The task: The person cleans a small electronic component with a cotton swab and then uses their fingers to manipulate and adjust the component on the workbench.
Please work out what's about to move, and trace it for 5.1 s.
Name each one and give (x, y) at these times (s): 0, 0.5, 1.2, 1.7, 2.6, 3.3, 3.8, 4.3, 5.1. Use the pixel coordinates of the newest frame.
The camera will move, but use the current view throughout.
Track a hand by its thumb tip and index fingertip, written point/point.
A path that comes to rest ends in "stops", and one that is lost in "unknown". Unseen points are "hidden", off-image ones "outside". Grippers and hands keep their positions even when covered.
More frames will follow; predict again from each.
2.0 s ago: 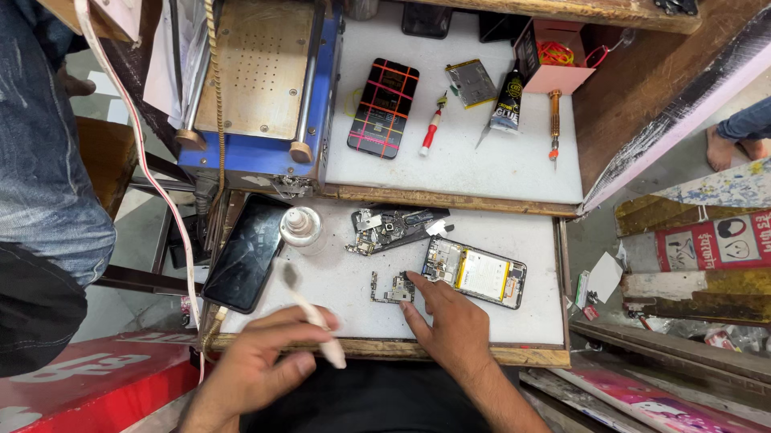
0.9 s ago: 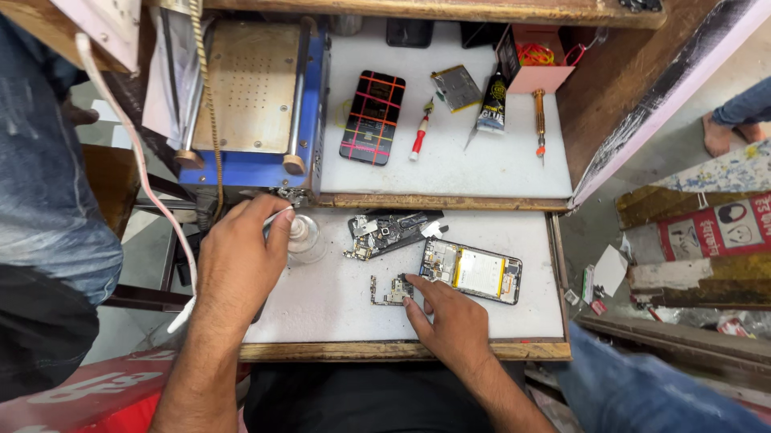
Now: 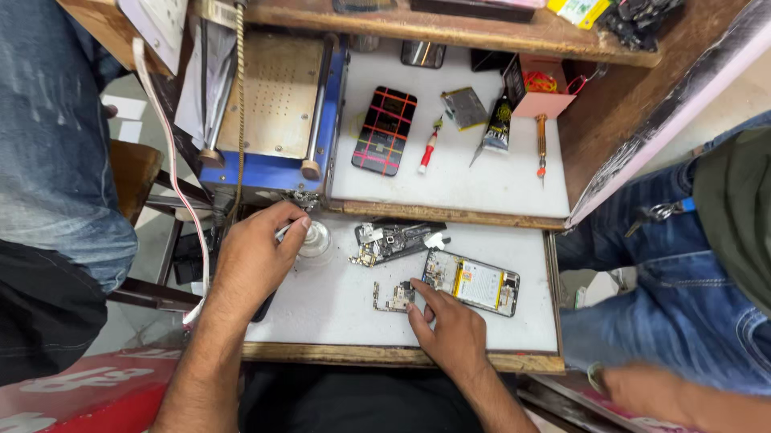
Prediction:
small phone circuit board: (399, 297) (397, 300) (398, 311) (396, 313) (397, 308) (398, 309) (399, 309) (404, 319) (370, 312)
white toothbrush: (281, 233) (361, 403) (355, 329) (361, 324) (354, 331) (379, 323) (386, 315) (358, 318) (343, 291)
left hand: (305, 227)/(301, 221) (352, 387)/(374, 380) (349, 365)/(362, 318) (354, 367)/(365, 318) (342, 369)/(354, 320) (359, 365)/(376, 321) (369, 361)/(380, 316) (374, 325)/(367, 302) (336, 335)/(334, 287)
right hand: (413, 310)/(415, 284) (402, 318)/(410, 283) (397, 327)/(407, 295) (396, 327)/(407, 294) (395, 325)/(408, 290) (395, 327)/(408, 291) (395, 328)/(408, 293) (404, 325)/(414, 309) (381, 332)/(379, 295)

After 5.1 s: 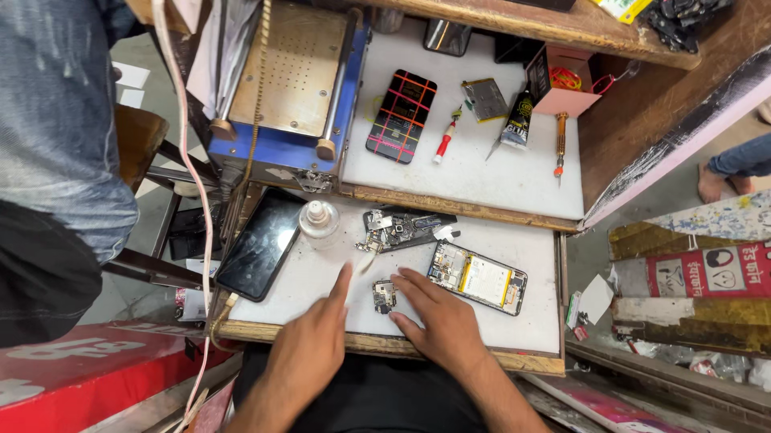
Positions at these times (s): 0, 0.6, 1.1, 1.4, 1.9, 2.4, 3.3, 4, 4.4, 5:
small phone circuit board: (384, 296) (382, 295) (384, 294) (383, 294) (389, 298) (408, 291) (421, 332) (437, 312) (430, 308) (411, 311)
white toothbrush: (358, 272) (358, 333) (366, 340) (367, 340) (352, 314) (373, 294) (382, 326) (384, 273) (334, 288) (334, 288)
left hand: (348, 316)/(349, 267) (360, 356)/(363, 297) (367, 365)/(369, 304) (365, 366)/(370, 305) (344, 359)/(341, 308) (394, 297)/(394, 290) (360, 346)/(408, 319) (362, 300)/(381, 267) (396, 306)/(401, 298) (398, 302)/(403, 302)
right hand: (394, 316)/(395, 279) (387, 311)/(393, 288) (388, 312)/(396, 290) (388, 312)/(395, 291) (393, 313)/(396, 285) (426, 300)/(433, 277) (416, 335)/(388, 295) (445, 314)/(420, 277) (444, 304)/(418, 267) (434, 303)/(414, 288)

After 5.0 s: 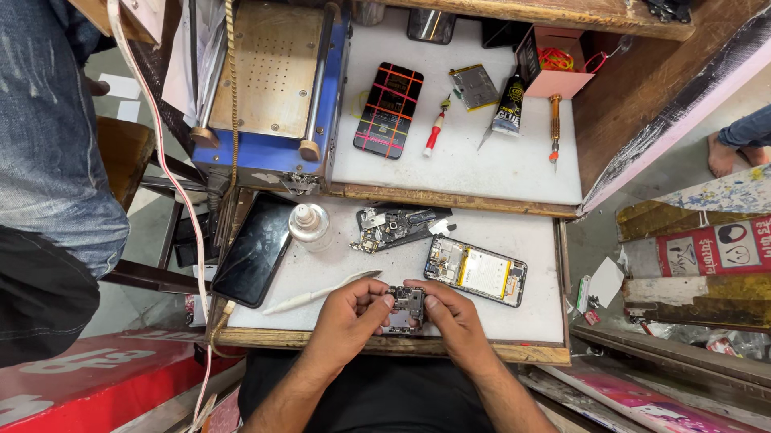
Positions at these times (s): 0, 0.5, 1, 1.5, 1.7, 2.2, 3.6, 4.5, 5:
small phone circuit board: (405, 308) (403, 317) (405, 288) (400, 290) (400, 293) (403, 294) (416, 293) (418, 297) (431, 296)
left hand: (390, 300)/(395, 300) (385, 295)/(392, 304) (392, 299)/(391, 267) (388, 303)/(385, 266) (386, 305)/(386, 271) (383, 301)/(386, 276) (388, 306)/(389, 281) (394, 314)/(398, 297) (343, 295)/(338, 276)
right hand: (427, 298)/(407, 285) (416, 316)/(410, 300) (429, 292)/(416, 275) (425, 294)/(412, 276) (423, 294)/(411, 276) (418, 301)/(410, 279) (438, 293)/(436, 275) (441, 294)/(440, 277) (444, 288)/(441, 279)

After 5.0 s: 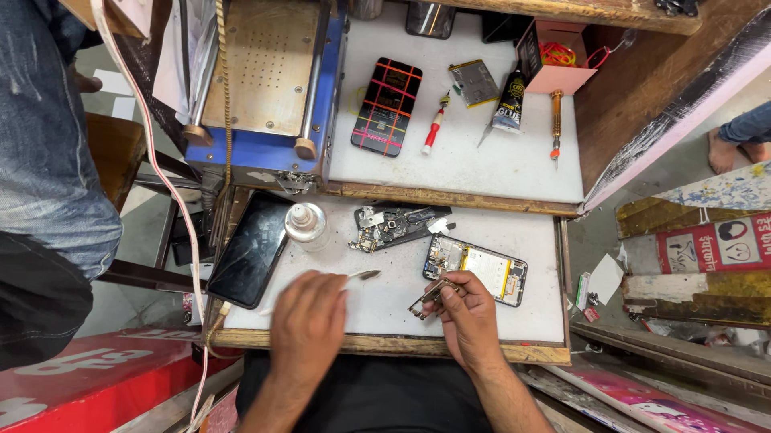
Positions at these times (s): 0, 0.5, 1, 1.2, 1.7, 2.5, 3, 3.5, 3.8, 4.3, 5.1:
small phone circuit board: (432, 296) (429, 291) (427, 292) (427, 290) (429, 293) (432, 306) (427, 307) (419, 308) stops
clear spray bottle: (306, 225) (306, 225) (442, 169) (475, 141) (465, 151) stops
left hand: (343, 295)/(338, 276) (312, 256)/(289, 238) (452, 193)/(432, 143) (482, 164)/(466, 109) (281, 198)/(282, 195) (344, 288)/(345, 278) (374, 303)/(369, 302) (402, 313)/(404, 296) (404, 310)/(407, 300) stops
right hand: (446, 288)/(443, 279) (440, 286)/(435, 277) (429, 291)/(429, 272) (427, 290)/(429, 270) (425, 297)/(427, 281) (435, 308)/(435, 294) (430, 309)/(429, 294) (423, 312)/(424, 299) stops

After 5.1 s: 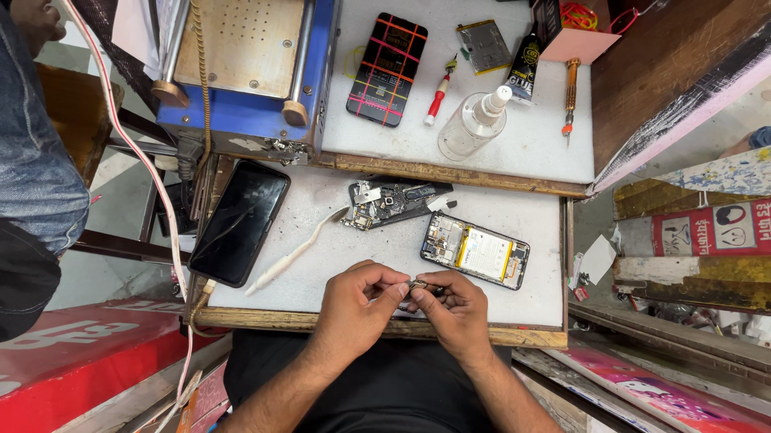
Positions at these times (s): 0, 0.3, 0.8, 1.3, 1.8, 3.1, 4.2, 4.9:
small phone circuit board: (417, 290) (421, 289) (431, 300) (426, 300) (419, 295) stops
left hand: (404, 288)/(408, 282) (404, 287)/(409, 284) (388, 289)/(397, 282) (401, 295)/(403, 274) (409, 293)/(408, 280) (398, 301)/(401, 298) (393, 299)/(401, 291) (396, 294)/(395, 292)
right hand: (418, 296)/(421, 283) (421, 294)/(422, 281) (438, 292)/(434, 282) (436, 292)/(431, 282) (427, 296)/(425, 283) (414, 303)/(416, 291) stops

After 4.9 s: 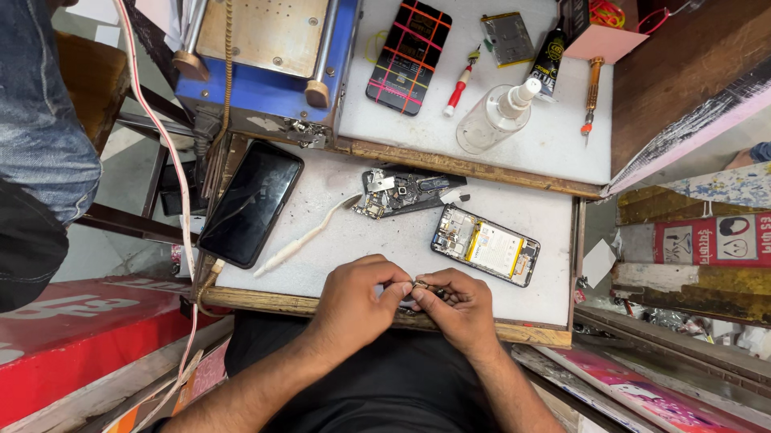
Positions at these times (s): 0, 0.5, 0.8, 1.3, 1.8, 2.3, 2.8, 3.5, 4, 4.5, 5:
left hand: (407, 287)/(406, 285) (404, 285)/(403, 284) (404, 295)/(408, 283) (408, 291)/(410, 280) (424, 299)/(424, 284) (425, 299)/(425, 288) (421, 296)/(419, 288) (415, 291)/(419, 286) (416, 296)/(417, 292) (412, 300)/(415, 293) (412, 301)/(415, 294)
right hand: (420, 295)/(421, 280) (418, 295)/(419, 281) (423, 293)/(422, 283) (440, 293)/(436, 283) (439, 294)/(442, 287) (437, 295)/(439, 287) (432, 296)/(434, 287) (426, 299)/(429, 290) stops

